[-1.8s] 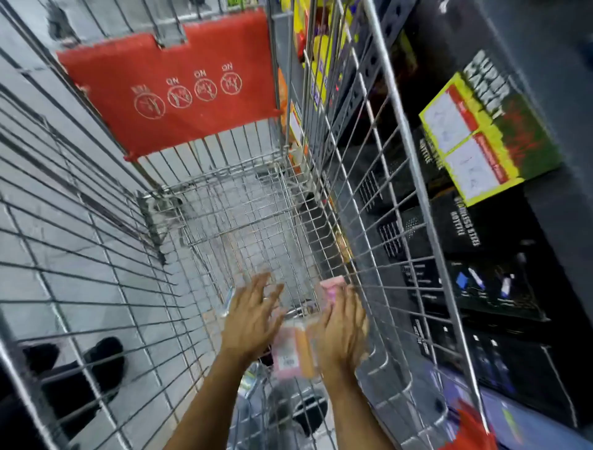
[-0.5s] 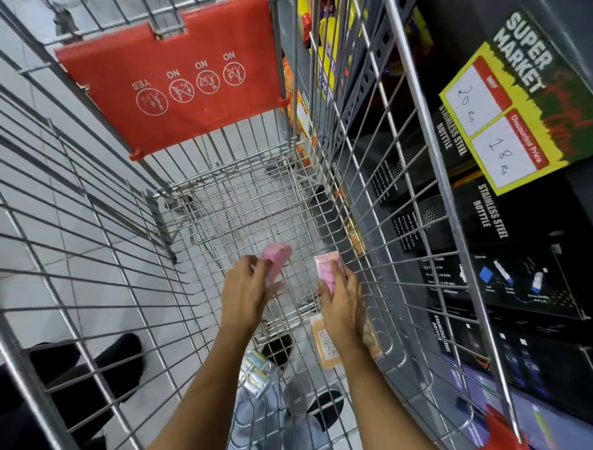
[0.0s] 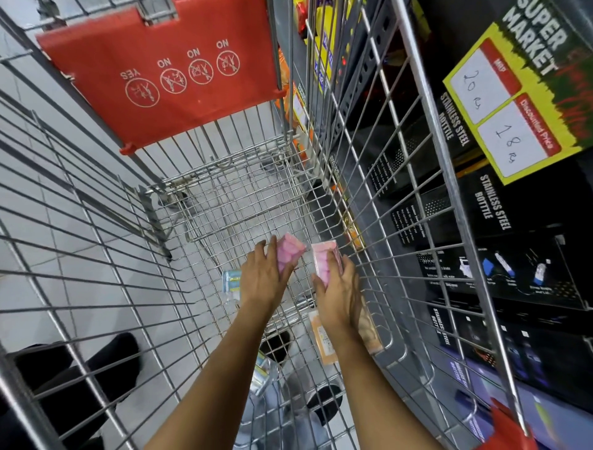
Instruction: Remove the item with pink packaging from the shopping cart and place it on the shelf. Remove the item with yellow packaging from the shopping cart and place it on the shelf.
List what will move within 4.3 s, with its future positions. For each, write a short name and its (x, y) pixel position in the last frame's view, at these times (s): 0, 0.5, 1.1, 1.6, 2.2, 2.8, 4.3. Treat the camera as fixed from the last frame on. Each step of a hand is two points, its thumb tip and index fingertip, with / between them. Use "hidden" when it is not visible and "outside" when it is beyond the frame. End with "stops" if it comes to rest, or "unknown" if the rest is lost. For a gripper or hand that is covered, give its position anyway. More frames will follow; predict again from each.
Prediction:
pink packet: (288, 251) (294, 252) (273, 218) hidden hidden hidden hidden
pink packet: (325, 262) (326, 260) (327, 222) outside hidden hidden hidden
left hand: (295, 257)/(270, 233) (302, 270)/(277, 233) (292, 241)/(256, 206) outside unknown
right hand: (315, 275)/(333, 249) (314, 277)/(335, 252) (308, 249)/(333, 224) outside unknown

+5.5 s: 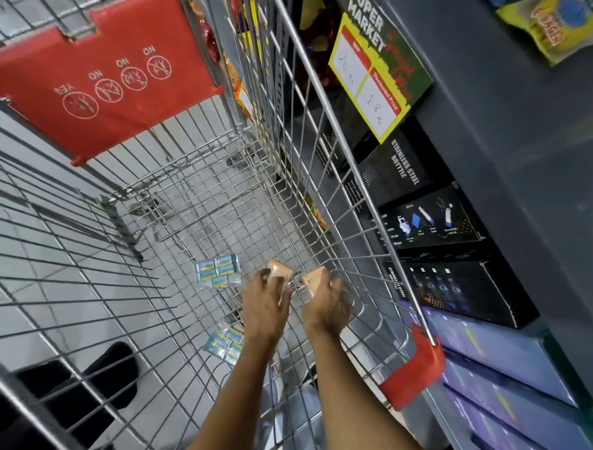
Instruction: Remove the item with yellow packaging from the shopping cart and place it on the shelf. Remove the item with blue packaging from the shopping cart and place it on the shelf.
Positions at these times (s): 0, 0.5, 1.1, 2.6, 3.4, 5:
yellow-orange packet: (279, 274) (264, 272) (250, 264) outside outside hidden
yellow-orange packet: (315, 280) (299, 275) (296, 262) outside outside hidden
left hand: (291, 287)/(277, 274) (279, 281)/(250, 260) (268, 271)/(235, 251) outside outside (235, 266)/(219, 247)
right hand: (312, 297)/(329, 268) (291, 291)/(311, 267) (286, 276)/(310, 249) outside outside (247, 315)/(277, 264)

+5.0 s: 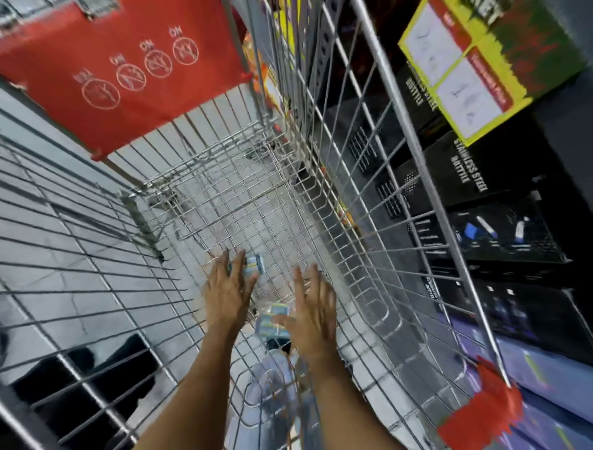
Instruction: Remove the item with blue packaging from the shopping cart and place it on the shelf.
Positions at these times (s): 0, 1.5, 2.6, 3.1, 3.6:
blue striped packet: (248, 265) (250, 271) (542, 121) hidden hidden
blue striped packet: (273, 321) (320, 269) hidden hidden hidden
left hand: (261, 270)/(243, 248) (267, 286)/(233, 257) unknown
right hand: (272, 322)/(304, 268) (296, 273)/(332, 256) outside unknown

